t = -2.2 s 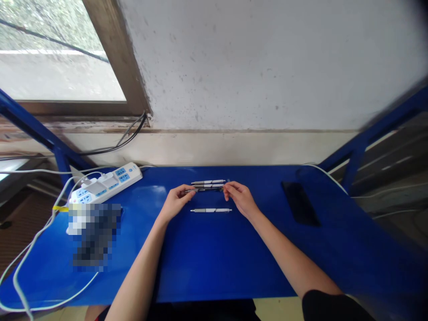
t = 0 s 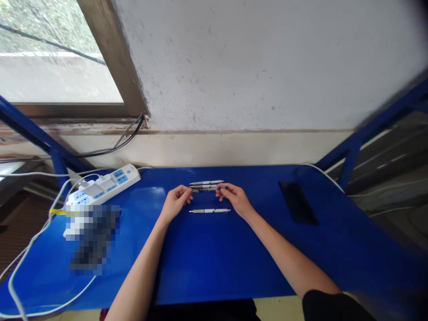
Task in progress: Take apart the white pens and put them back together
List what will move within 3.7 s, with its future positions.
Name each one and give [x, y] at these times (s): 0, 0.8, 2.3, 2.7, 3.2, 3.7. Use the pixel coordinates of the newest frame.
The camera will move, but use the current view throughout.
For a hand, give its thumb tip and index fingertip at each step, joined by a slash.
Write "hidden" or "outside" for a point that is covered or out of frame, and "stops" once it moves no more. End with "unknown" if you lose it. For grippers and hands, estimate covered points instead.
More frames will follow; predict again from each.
translucent gray pen barrel: [215, 189] [215, 190] [217, 189] [224, 185] [225, 187] hidden
right hand: [221, 189]/[217, 187] [221, 187]/[219, 195] [223, 186]/[221, 195] [230, 180]/[217, 184] [230, 181]/[219, 185] [224, 185]/[217, 188]

